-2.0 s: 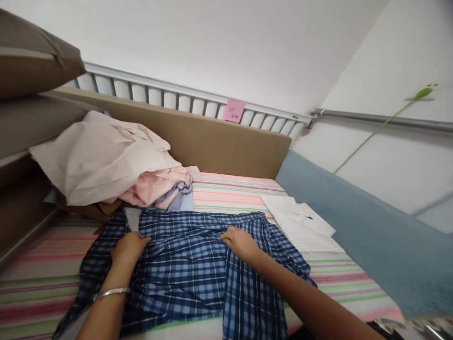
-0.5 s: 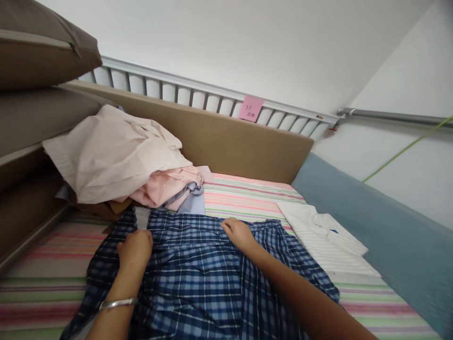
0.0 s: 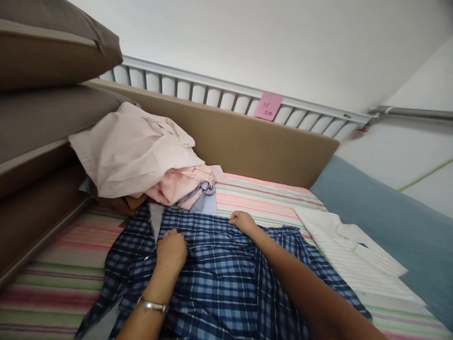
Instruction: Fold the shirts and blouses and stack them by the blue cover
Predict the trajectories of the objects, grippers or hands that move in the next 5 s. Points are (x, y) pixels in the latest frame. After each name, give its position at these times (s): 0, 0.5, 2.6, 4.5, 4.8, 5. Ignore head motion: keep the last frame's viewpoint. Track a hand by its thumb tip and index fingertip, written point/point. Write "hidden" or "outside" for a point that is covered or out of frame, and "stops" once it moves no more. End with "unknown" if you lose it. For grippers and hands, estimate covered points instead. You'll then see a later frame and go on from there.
blue plaid shirt: (219, 276) (217, 274) (233, 263) (247, 277) (242, 275) (239, 271)
left hand: (184, 241)/(184, 244) (181, 244)/(178, 233) unknown
right hand: (230, 221)/(231, 220) (193, 235)/(193, 220) (316, 261)/(296, 242) (285, 228)/(288, 235) (286, 227)/(287, 233) (283, 229)/(281, 221)

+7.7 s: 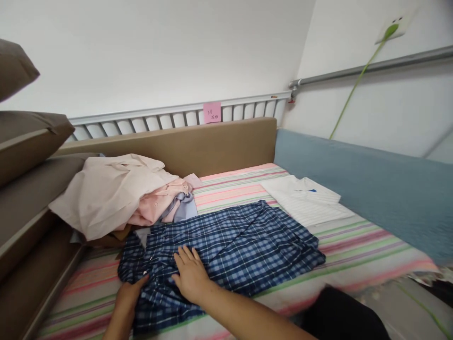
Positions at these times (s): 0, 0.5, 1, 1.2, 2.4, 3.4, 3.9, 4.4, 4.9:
blue plaid shirt: (223, 253) (236, 247) (251, 241) (252, 244) (237, 247) stops

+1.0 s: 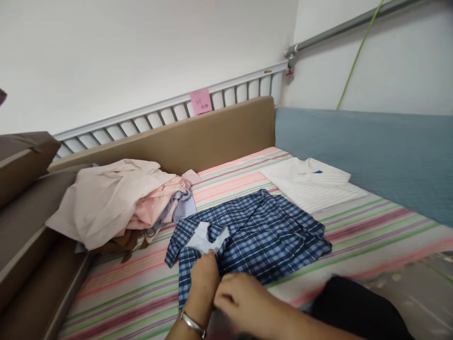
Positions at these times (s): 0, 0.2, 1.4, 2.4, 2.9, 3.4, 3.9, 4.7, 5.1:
blue plaid shirt: (248, 236) (246, 240) (234, 243) (234, 245) (236, 241) (237, 242) (236, 243) (229, 244) (230, 242)
left hand: (214, 266)/(217, 261) (237, 317)/(235, 282) (179, 230)/(183, 233) (181, 233)/(185, 230) (189, 241)/(191, 242) (198, 236)/(201, 232) (175, 240)/(179, 232) (180, 258)/(178, 260) (193, 255)/(195, 247)
right hand: (216, 297)/(210, 302) (217, 243)/(213, 240) (207, 202)/(207, 204) (205, 205)/(211, 211) (204, 211)/(201, 204) (206, 201)/(203, 197) (193, 229)/(190, 222) (190, 232)/(190, 234) (193, 231)/(191, 234)

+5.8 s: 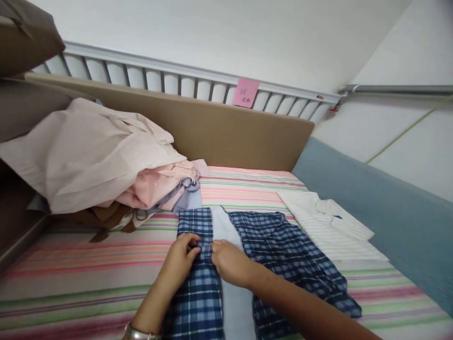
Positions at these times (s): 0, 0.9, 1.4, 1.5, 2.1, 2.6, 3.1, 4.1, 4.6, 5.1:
left hand: (196, 250)/(201, 241) (210, 251)/(213, 248) (212, 242)/(210, 236) (212, 244)/(207, 235) (198, 232)/(200, 232) (200, 232)/(205, 232) (200, 230)/(205, 232) (209, 236)/(212, 229) (205, 236)/(209, 227) (218, 259)/(217, 238)
right hand: (211, 262)/(210, 267) (232, 224)/(233, 222) (203, 234)/(199, 233) (202, 238)/(196, 237) (218, 217)/(212, 213) (225, 215)/(224, 214) (214, 235)/(214, 239) (225, 213)/(221, 213) (240, 221)/(235, 217) (230, 227)/(232, 213)

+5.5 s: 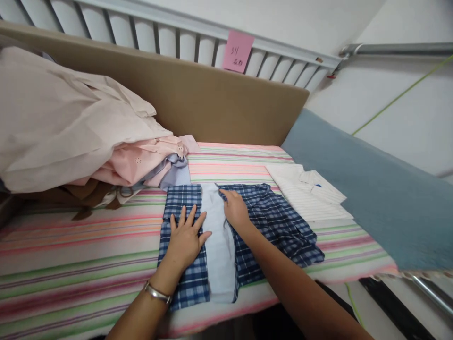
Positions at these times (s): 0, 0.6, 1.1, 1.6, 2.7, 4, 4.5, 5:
blue plaid shirt: (237, 236) (241, 234) (249, 239) (251, 236) (249, 236) (243, 234) (245, 232) (242, 231)
left hand: (210, 232)/(207, 213) (198, 312)/(201, 292) (214, 300)/(212, 300) (199, 285)/(188, 284) (195, 294)/(183, 291) (215, 301)/(218, 305) (191, 259)/(189, 238) (203, 262)/(198, 239)
right hand: (227, 202)/(220, 190) (242, 287)/(237, 289) (234, 275)/(233, 278) (218, 278)/(210, 270) (209, 264)/(201, 260) (213, 247)/(206, 253) (216, 249)/(207, 256) (229, 272)/(228, 274)

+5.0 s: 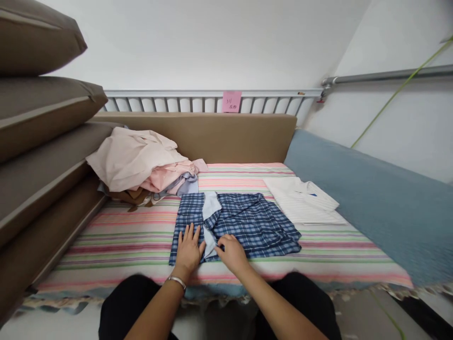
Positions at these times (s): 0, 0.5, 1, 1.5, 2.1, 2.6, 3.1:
left hand: (202, 242)/(200, 227) (201, 243)/(200, 227) (206, 244)/(200, 227) (207, 244)/(202, 226) (205, 237)/(202, 224) (213, 240)/(211, 226) (214, 237)/(210, 222)
right hand: (218, 248)/(218, 250) (204, 253)/(197, 244) (227, 253)/(223, 236) (214, 245)/(214, 226) (232, 245)/(227, 234) (202, 204)/(207, 194) (248, 198)/(247, 191)

